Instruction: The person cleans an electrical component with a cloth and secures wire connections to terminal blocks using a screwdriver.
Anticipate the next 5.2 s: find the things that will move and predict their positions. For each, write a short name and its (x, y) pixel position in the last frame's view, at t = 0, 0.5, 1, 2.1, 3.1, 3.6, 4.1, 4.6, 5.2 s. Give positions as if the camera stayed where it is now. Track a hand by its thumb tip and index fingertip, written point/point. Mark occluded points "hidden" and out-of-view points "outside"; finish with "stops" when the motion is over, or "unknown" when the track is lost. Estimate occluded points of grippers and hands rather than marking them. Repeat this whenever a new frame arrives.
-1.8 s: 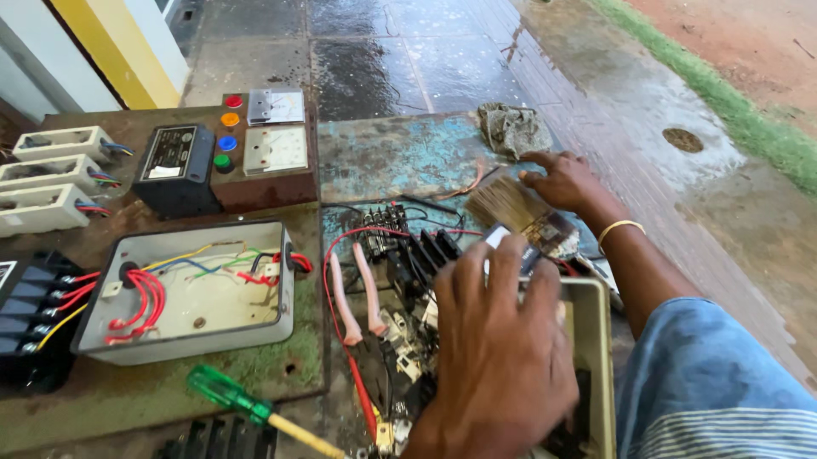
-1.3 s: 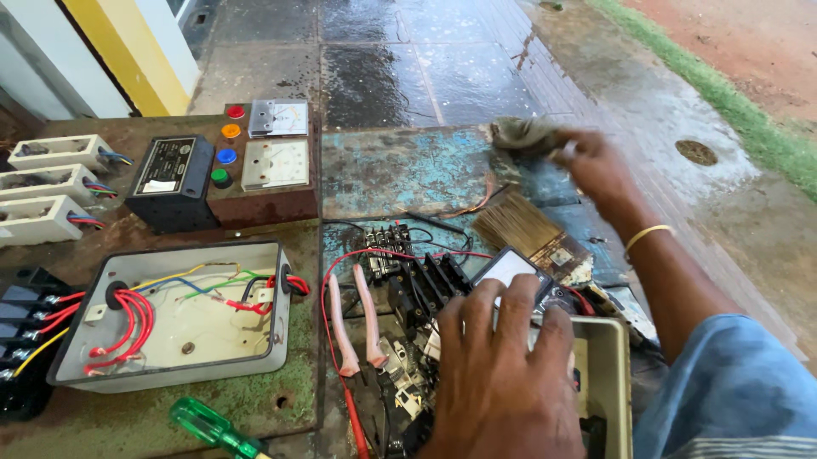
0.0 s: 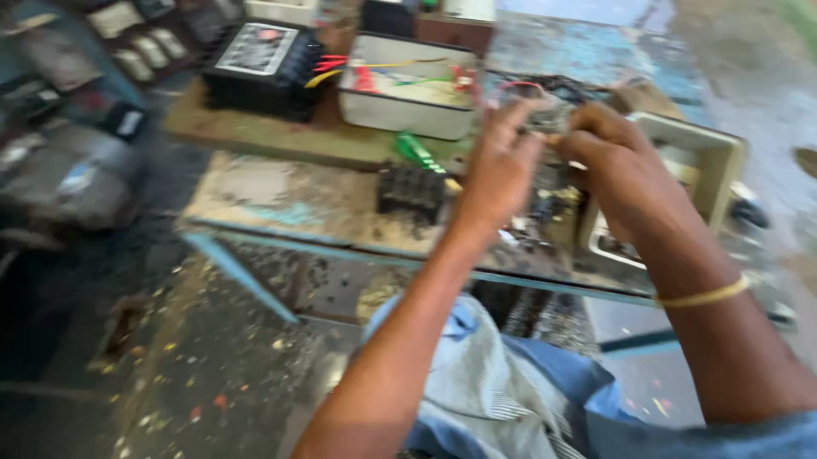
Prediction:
small dark grey rag: (557, 134) (575, 206) (508, 218) (466, 233) (485, 121) (476, 150) stops
black ribbed terminal block: (411, 193) (427, 219) (442, 245) (398, 283) (461, 222) (410, 285) (394, 299) (393, 297) (380, 283)
large speckled beige cloth: (383, 296) (383, 296) (383, 296) (383, 296) (383, 296) (383, 296) (383, 348) (381, 350) (419, 292)
left hand: (538, 132)/(551, 100) (508, 187)/(523, 164) (462, 256)/(429, 181) (399, 294)/(402, 230) (456, 253)/(459, 187) (394, 278)/(415, 223) (379, 297)/(396, 240) (396, 315)/(393, 232) (404, 298)/(388, 242)
right hand: (555, 154)/(559, 156) (599, 178)/(604, 164) (524, 200)/(517, 168) (475, 216)/(478, 184) (534, 89)/(539, 63) (428, 358)/(420, 350) (407, 390)/(400, 378) (404, 362)/(403, 354) (422, 289)/(455, 249)

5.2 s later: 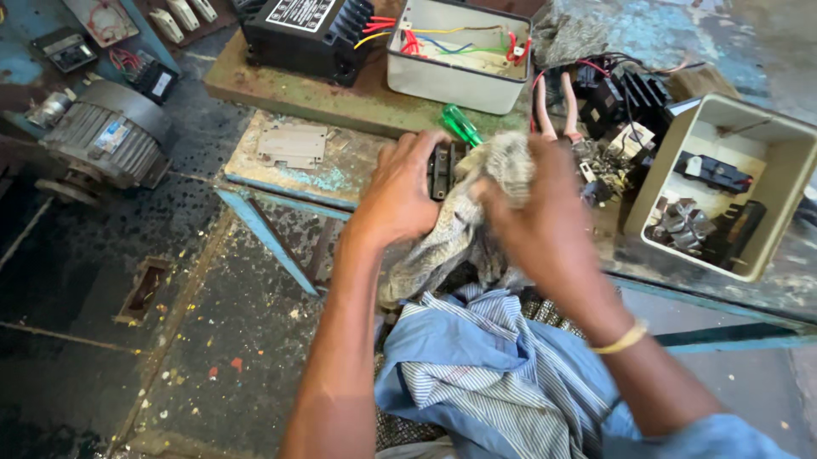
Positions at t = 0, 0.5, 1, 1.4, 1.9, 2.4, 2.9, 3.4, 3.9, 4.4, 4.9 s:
black ribbed terminal block: (449, 170) (448, 170) (441, 184) (436, 189) (442, 187) (455, 193) (439, 173) (450, 181) (446, 176) (462, 169) (462, 160)
large speckled beige cloth: (462, 217) (454, 246) (457, 225) (448, 218) (470, 223) (485, 247) (482, 215) (462, 237) (439, 249) (435, 222) (435, 203)
left hand: (459, 204)/(449, 144) (451, 208)/(432, 137) (455, 202)/(440, 145) (441, 204)/(443, 152) (452, 215)/(435, 151) (455, 211)/(448, 165) (454, 181)/(444, 167) (417, 146)/(436, 148) (398, 133)/(431, 149) (410, 137)/(435, 155) (403, 133)/(435, 157)
right hand: (489, 186)/(532, 143) (492, 229)/(483, 196) (475, 210)/(475, 174) (464, 199)/(474, 167) (499, 193)/(518, 151) (527, 218)/(536, 203) (507, 172)/(525, 153) (491, 228)/(501, 201) (467, 237)/(471, 205) (444, 232)/(442, 195) (442, 214)/(446, 184)

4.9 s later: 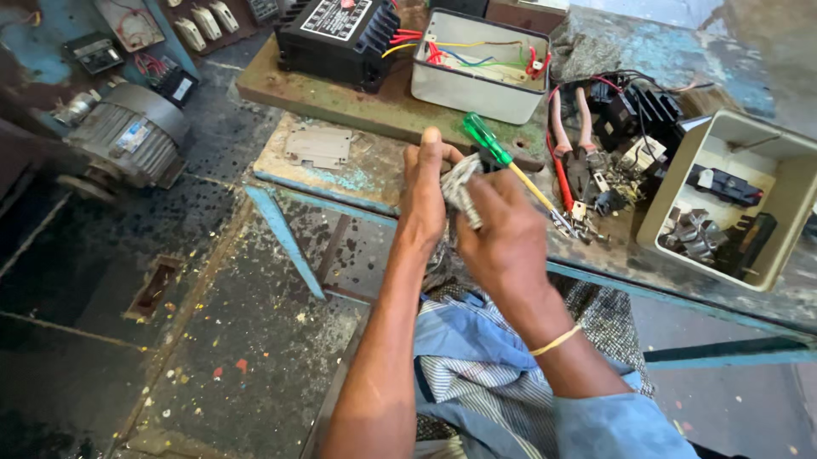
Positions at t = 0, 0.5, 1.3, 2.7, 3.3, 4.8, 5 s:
black ribbed terminal block: (483, 166) (477, 188) (459, 158) hidden hidden (488, 191) (488, 191)
large speckled beige cloth: (457, 204) (491, 241) (489, 220) (473, 170) (500, 235) (474, 167) (468, 173)
left hand: (429, 137)/(456, 162) (470, 148)/(466, 159) (467, 158)/(446, 164) (473, 103)/(467, 71) (504, 244)/(526, 119) (481, 159)/(487, 137) (475, 171)/(478, 156)
right hand: (464, 215)/(469, 186) (532, 192)/(534, 208) (517, 179)/(515, 161) (487, 258)/(479, 236) (521, 183)/(502, 171) (544, 209)/(543, 188) (533, 224)/(553, 212)

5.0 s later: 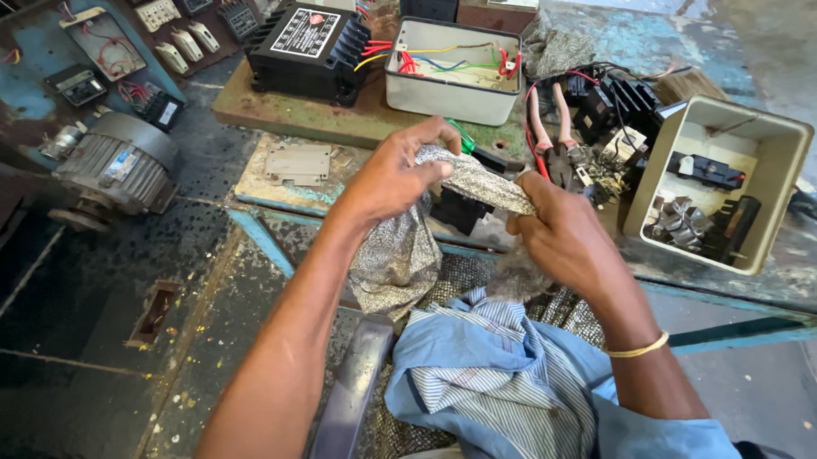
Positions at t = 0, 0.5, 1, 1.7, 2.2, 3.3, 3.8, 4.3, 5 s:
black ribbed terminal block: (465, 201) (465, 201) (465, 201) (465, 201) (465, 201) (465, 179) (456, 184) stops
large speckled beige cloth: (447, 176) (450, 185) (446, 187) (449, 184) (448, 183) (455, 180) (456, 192) (458, 183) (451, 185)
left hand: (453, 173)/(455, 158) (445, 188)/(433, 173) (442, 181)/(436, 173) (438, 187)/(428, 182) (437, 189)/(435, 180) (426, 191)/(439, 162) (456, 208)/(446, 168) (455, 204)/(444, 166) (463, 209)/(445, 171)
right hand: (516, 222)/(536, 207) (495, 206)/(496, 191) (497, 213)/(500, 203) (495, 210)/(513, 188) (496, 208)/(504, 193) (476, 198)/(505, 202) (484, 203)/(491, 182) (517, 223)/(529, 230) (498, 209)/(506, 197)

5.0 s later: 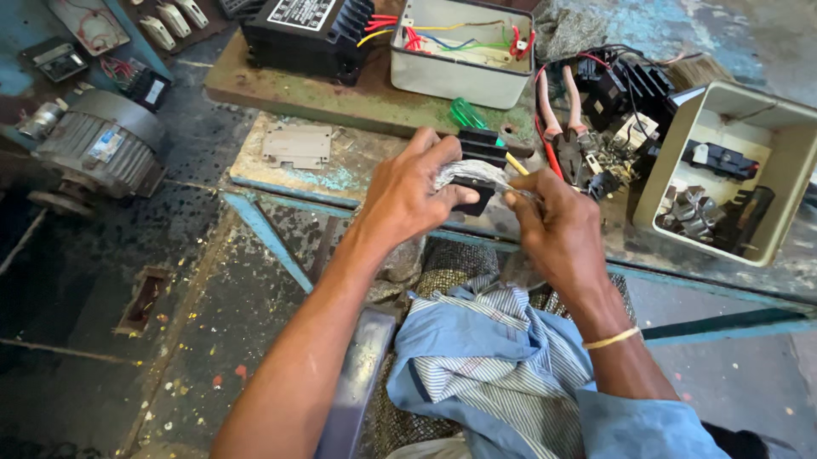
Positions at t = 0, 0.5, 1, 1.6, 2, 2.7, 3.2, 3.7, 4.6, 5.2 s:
black ribbed terminal block: (474, 171) (475, 178) (479, 178) (484, 178) (478, 181) (484, 180) (482, 176) (484, 174) (486, 176) (489, 177)
large speckled beige cloth: (465, 172) (465, 179) (452, 179) (458, 180) (456, 179) (471, 181) (469, 180) (472, 180) (475, 181) (478, 184)
left hand: (476, 197)/(459, 157) (459, 196)/(458, 165) (435, 190)/(468, 166) (450, 193)/(449, 165) (439, 186)/(443, 169) (448, 202)/(458, 155) (454, 199)/(467, 166) (462, 201)/(469, 167) (478, 196)/(468, 166) (478, 197)/(476, 169)
right hand: (511, 198)/(520, 186) (512, 212)/(530, 186) (502, 204)/(518, 194) (476, 216)/(500, 172) (477, 207)/(497, 174) (474, 208)/(492, 169) (510, 195)/(526, 195) (525, 203)/(545, 206) (515, 205)/(525, 197) (528, 209)/(543, 198)

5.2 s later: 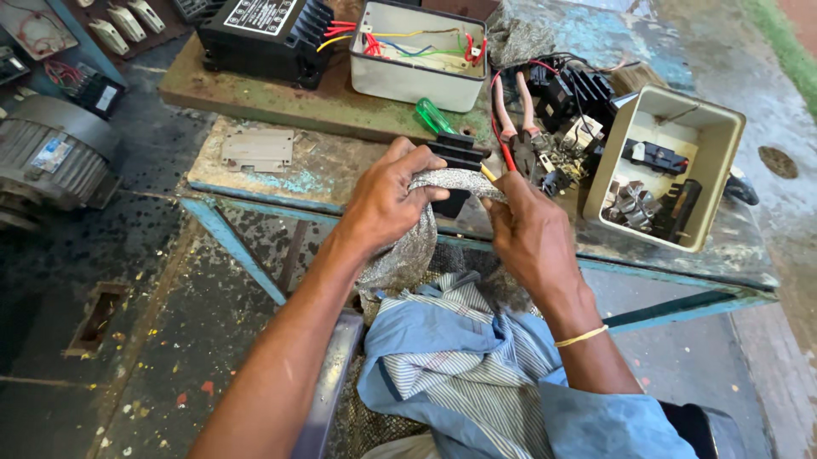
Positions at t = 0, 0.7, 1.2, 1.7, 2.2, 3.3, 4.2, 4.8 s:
black ribbed terminal block: (452, 173) (450, 169) (450, 171) (452, 176) (453, 168) (453, 177) (449, 190) (449, 190)
large speckled beige cloth: (442, 180) (428, 178) (425, 178) (439, 178) (450, 180) (446, 171) (453, 149) (449, 136)
left hand: (442, 193)/(439, 165) (403, 176)/(430, 152) (397, 179)/(420, 157) (417, 193)/(428, 152) (434, 191)/(441, 163) (420, 172)/(440, 153) (446, 170)/(439, 125) (407, 143)/(426, 95)
right hand: (489, 203)/(502, 193) (452, 197)/(464, 161) (460, 198)/(457, 163) (471, 196)/(483, 175) (502, 194)/(504, 181) (491, 196)/(496, 169) (488, 172)/(503, 149) (491, 166)/(500, 149)

